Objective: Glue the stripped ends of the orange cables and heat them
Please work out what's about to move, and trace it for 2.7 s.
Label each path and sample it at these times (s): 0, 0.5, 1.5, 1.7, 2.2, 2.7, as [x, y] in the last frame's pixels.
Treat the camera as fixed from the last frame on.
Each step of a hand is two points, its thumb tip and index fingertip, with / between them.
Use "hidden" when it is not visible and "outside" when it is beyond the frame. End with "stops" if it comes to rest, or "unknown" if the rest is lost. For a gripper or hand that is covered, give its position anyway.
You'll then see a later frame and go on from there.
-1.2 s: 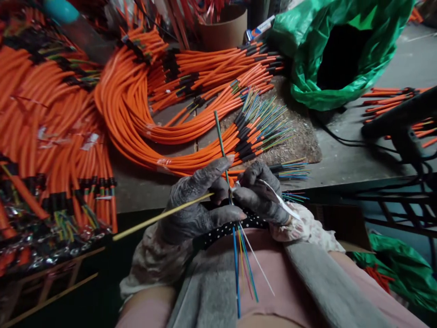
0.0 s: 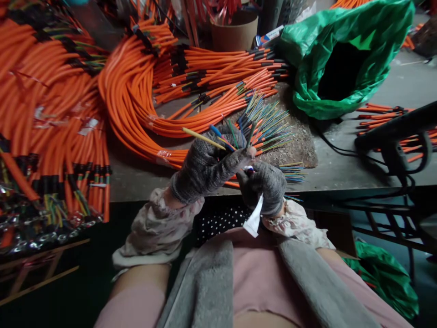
flattened white glue tube: [254, 211] [298, 179] [298, 191] [297, 192] [297, 185] [297, 179]
orange cable with stripped end: [243, 166] [257, 199] [260, 204] [260, 205] [266, 193] [266, 167]
left hand: [261, 150]/[248, 164] [277, 233]/[280, 232] [278, 239]/[285, 238] [279, 244]/[286, 242] [250, 207]/[260, 198] [263, 174]/[269, 160]
right hand: [237, 171]/[244, 186] [268, 180]/[282, 184] [273, 194]/[285, 197] [267, 200]/[283, 199] unknown

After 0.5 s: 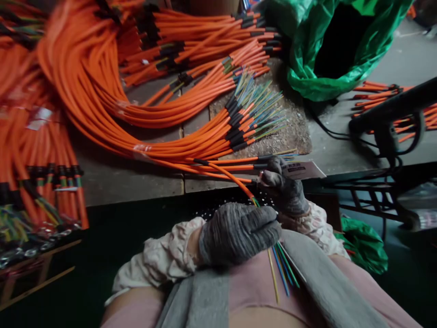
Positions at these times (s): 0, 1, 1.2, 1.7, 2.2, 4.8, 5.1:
flattened white glue tube: [295, 171] [295, 184] [293, 185] [293, 178] [293, 171] hidden hidden
orange cable with stripped end: [251, 196] [253, 199] [253, 200] [260, 187] [259, 159] hidden hidden
left hand: [274, 233]/[277, 230] [275, 236]/[282, 233] [275, 241]/[282, 237] [243, 204]/[254, 194] [257, 165]/[263, 150] [291, 196]/[313, 177] [309, 199]/[328, 176]
right hand: [263, 174]/[277, 177] [268, 189]/[281, 190] [261, 196]/[278, 193] unknown

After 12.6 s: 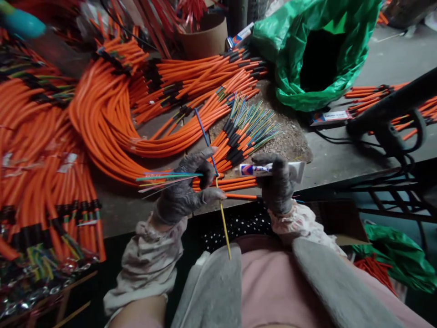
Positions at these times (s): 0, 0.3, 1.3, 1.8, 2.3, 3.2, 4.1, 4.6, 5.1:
full white glue tube: [272, 169] [256, 181] [285, 169] [284, 200] [302, 172] [301, 174] [288, 193] [280, 210] [266, 182]
orange cable with stripped end: [217, 176] [217, 175] [248, 188] [253, 195] [256, 173] hidden hidden hidden hidden
orange cable with stripped end: hidden hidden hidden hidden hidden [271, 157] [235, 176] [240, 181] [222, 196]
left hand: [229, 190]/[221, 152] [227, 193]/[218, 157] [269, 231]/[279, 232] [230, 189]/[233, 174] [257, 166]/[261, 163] [274, 155]/[270, 159] [237, 169]/[237, 168] [239, 172]/[240, 170] [225, 199]/[223, 187]
right hand: [283, 157]/[256, 161] [256, 174]/[241, 169] [268, 168]/[269, 170] [268, 207]/[260, 190] [294, 169]/[285, 165] [279, 161]/[273, 159] [261, 171]/[252, 175] [251, 186]/[246, 187] [249, 174]/[242, 174]

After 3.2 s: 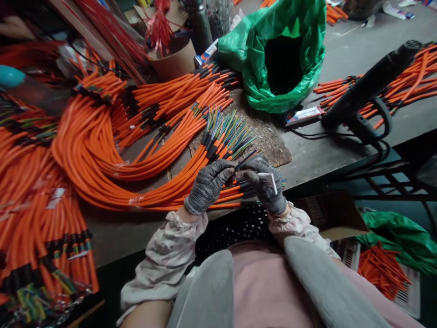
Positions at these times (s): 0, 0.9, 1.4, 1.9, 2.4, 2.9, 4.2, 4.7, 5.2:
full white glue tube: [266, 181] [241, 208] [234, 226] [230, 197] [225, 212] [220, 217] [257, 184] [263, 165] [265, 172]
orange cable with stripped end: [236, 169] [194, 197] [199, 201] [187, 218] [182, 211] [176, 200] [229, 185] [237, 179] hidden
left hand: [236, 168]/[236, 171] [195, 190]/[198, 188] [199, 192]/[201, 189] [190, 221]/[188, 208] [197, 218]/[190, 209] [170, 180]/[189, 189] [219, 190]/[218, 186] [235, 174]/[239, 171] [224, 169]/[221, 166]
right hand: [243, 172]/[239, 171] [216, 189]/[208, 195] [209, 205]/[201, 208] [211, 191]/[209, 191] [200, 216]/[200, 203] [197, 212]/[195, 208] [248, 180]/[245, 181] [257, 160]/[256, 162] [255, 166]/[251, 174]

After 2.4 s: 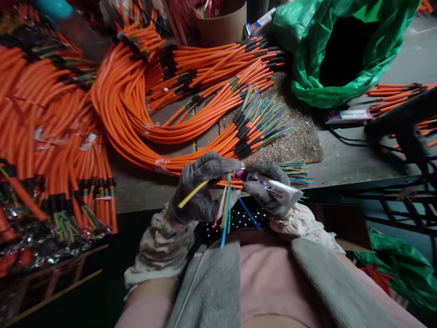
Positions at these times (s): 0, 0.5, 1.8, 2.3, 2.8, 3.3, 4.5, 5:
full white glue tube: [270, 187] [260, 191] [299, 170] [298, 156] [301, 163] [273, 181] [253, 182] [274, 170]
orange cable with stripped end: [229, 175] [233, 161] [260, 167] [261, 166] hidden hidden hidden hidden
orange cable with stripped end: hidden hidden hidden hidden [259, 146] [253, 156] [221, 156] [246, 183]
left hand: [242, 185]/[237, 174] [239, 136]/[243, 155] [245, 171]/[245, 167] [261, 160]/[264, 158] [263, 149]/[258, 146] [254, 147]/[250, 150] [219, 135]/[226, 151] [262, 219]/[272, 219]
right hand: [243, 185]/[244, 173] [236, 182]/[238, 176] [293, 163]/[282, 167] [295, 150]/[290, 152] [294, 155]/[284, 162] [261, 155]/[260, 160] [230, 173]/[230, 168] [259, 166]/[263, 168]

